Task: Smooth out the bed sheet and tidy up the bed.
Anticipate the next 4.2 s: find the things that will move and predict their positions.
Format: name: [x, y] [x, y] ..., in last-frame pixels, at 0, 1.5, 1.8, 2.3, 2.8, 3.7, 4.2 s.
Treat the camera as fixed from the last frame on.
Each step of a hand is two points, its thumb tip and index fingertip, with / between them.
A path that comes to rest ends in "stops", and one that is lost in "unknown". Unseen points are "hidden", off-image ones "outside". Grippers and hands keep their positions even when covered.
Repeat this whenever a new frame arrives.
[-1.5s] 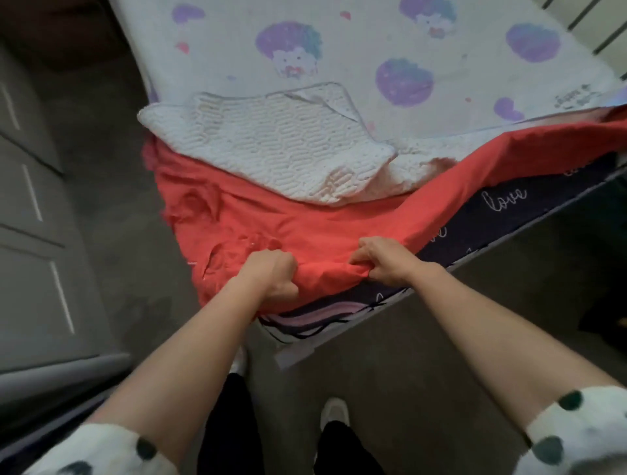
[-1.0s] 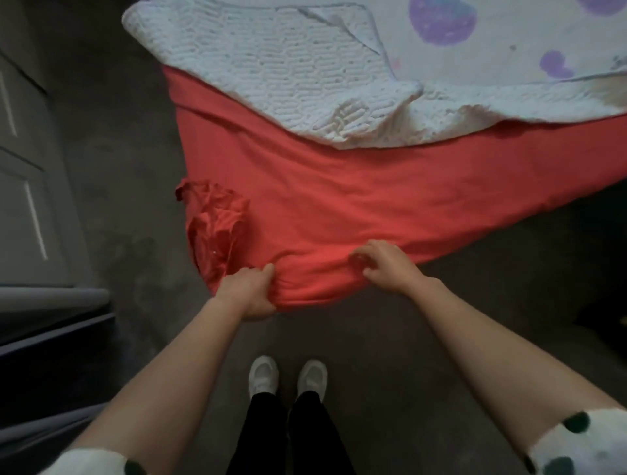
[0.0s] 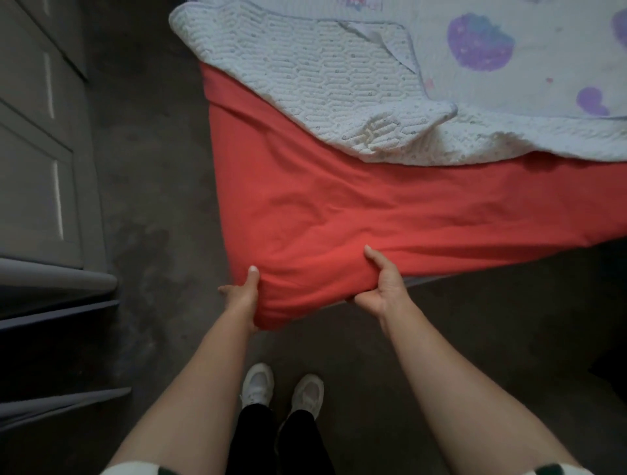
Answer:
red bed sheet: [353, 220] [270, 231] [279, 225] [328, 224] [351, 220] [339, 206] [332, 195]
left hand: [254, 261]/[223, 287] [173, 313]/[166, 309] [211, 321]/[190, 326] [273, 296]/[253, 260] [314, 319]/[321, 260] [311, 270]/[319, 251] [315, 252]/[327, 232]
right hand: [356, 249]/[353, 251] [270, 287]/[274, 279] [278, 294]/[276, 292] [284, 300]/[289, 297] [352, 276]/[353, 271] [309, 267]/[303, 265] [314, 254]/[305, 244]

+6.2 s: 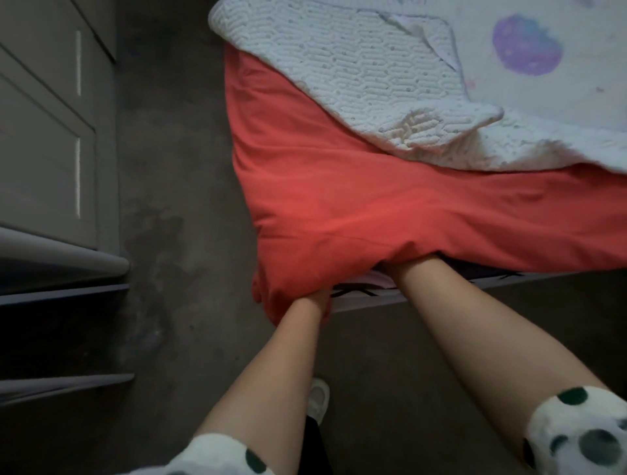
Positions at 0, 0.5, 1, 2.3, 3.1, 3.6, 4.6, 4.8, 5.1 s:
red bed sheet: hidden hidden [355, 219] [345, 221] [366, 219] [387, 210] [545, 225] [556, 220] [559, 215]

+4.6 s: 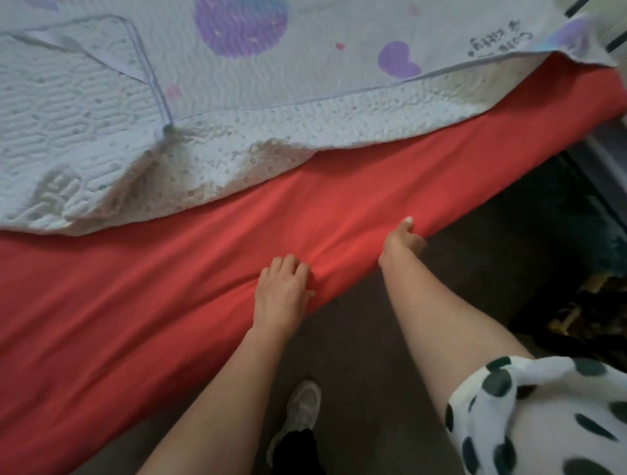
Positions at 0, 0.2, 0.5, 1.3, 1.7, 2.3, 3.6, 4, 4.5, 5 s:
red bed sheet: [294, 245] [299, 237] [302, 229] [306, 223] [372, 191] [372, 191] [499, 138] [485, 142] [451, 165] [459, 168]
left hand: [309, 301]/[301, 281] [327, 309]/[315, 269] [339, 291]/[323, 276] [339, 261]/[341, 230] [416, 219]/[428, 199] [548, 153]/[562, 127] [587, 143]/[577, 110] [581, 144]/[573, 131] [554, 146]/[539, 120] [542, 159]/[547, 128]
right hand: [410, 222]/[410, 244] [429, 216]/[412, 231] [424, 232]/[417, 249] [353, 233]/[360, 204] [482, 169]/[479, 168] outside/[613, 121] outside outside/[618, 119] [559, 123]/[549, 105] [591, 115]/[589, 139]

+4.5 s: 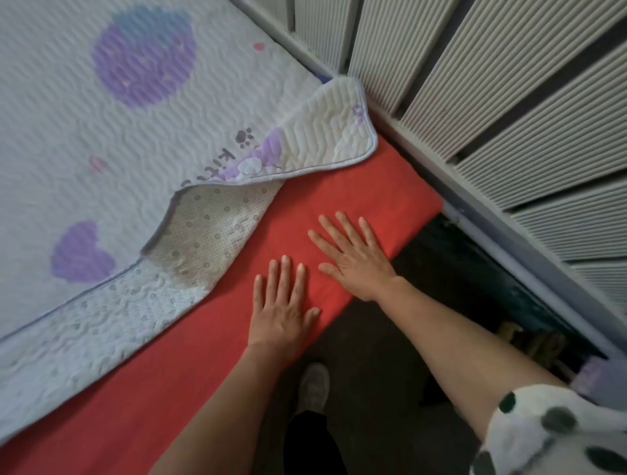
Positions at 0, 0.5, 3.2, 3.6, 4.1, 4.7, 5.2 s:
red bed sheet: [260, 294] [252, 314] [263, 288] [259, 286] [262, 280] [253, 296] [230, 309]
left hand: [317, 306]/[300, 265] [300, 334]/[302, 285] [300, 322]/[317, 299] [304, 323]/[320, 296] [318, 299]/[329, 267] [325, 286]/[311, 237] [315, 282]/[310, 240]
right hand: [324, 266]/[316, 233] [358, 249]/[383, 259] unknown

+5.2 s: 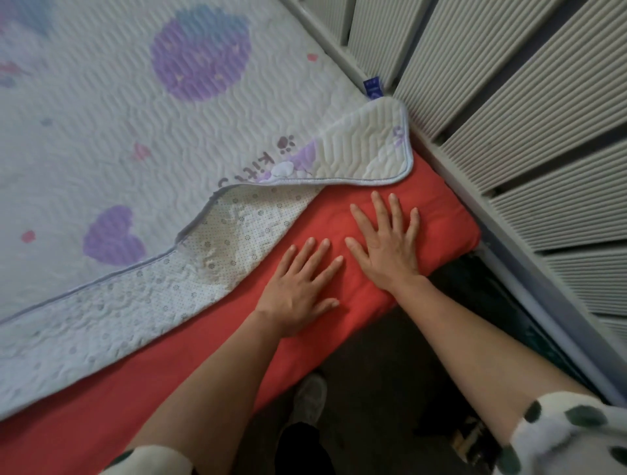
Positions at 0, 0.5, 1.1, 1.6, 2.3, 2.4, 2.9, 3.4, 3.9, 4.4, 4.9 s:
red bed sheet: [250, 313] outside stops
white quilted mat with purple strawberries: [152, 162] [121, 161] [156, 184] [198, 180] [159, 198] [158, 202] [83, 229] outside outside outside outside
left hand: [338, 299]/[338, 256] [222, 229]/[193, 180] [322, 309]/[313, 301] [326, 326]/[327, 305] [321, 319]/[324, 309] [322, 322]/[323, 308] [136, 370]/[158, 355] outside outside outside outside
right hand: [351, 239]/[357, 208] [330, 188]/[310, 145] [468, 229]/[443, 206] [469, 214]/[459, 211] [416, 207]/[420, 162] [389, 210]/[382, 172] [192, 348]/[192, 327] [207, 417]/[190, 427] [212, 425]/[202, 410] outside outside

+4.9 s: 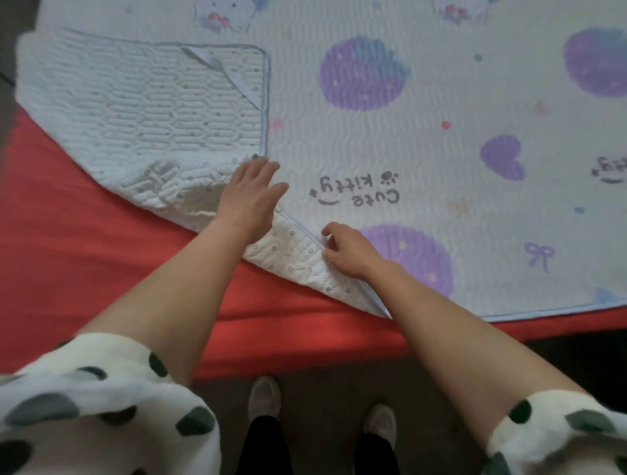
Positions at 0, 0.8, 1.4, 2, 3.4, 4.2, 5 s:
white quilted mat with purple strawberries: [362, 147] [284, 168] [286, 214] [287, 234] [260, 231] [153, 191] outside
left hand: [262, 198]/[282, 180] [141, 300]/[147, 287] [182, 393]/[190, 369] [163, 388]/[179, 377] [134, 343]/[133, 334] [80, 353]/[57, 358] outside
right hand: [326, 250]/[323, 234] [282, 332]/[276, 325] [294, 366]/[285, 358] [301, 373]/[288, 372] [208, 353]/[202, 334] [108, 239]/[133, 233] outside

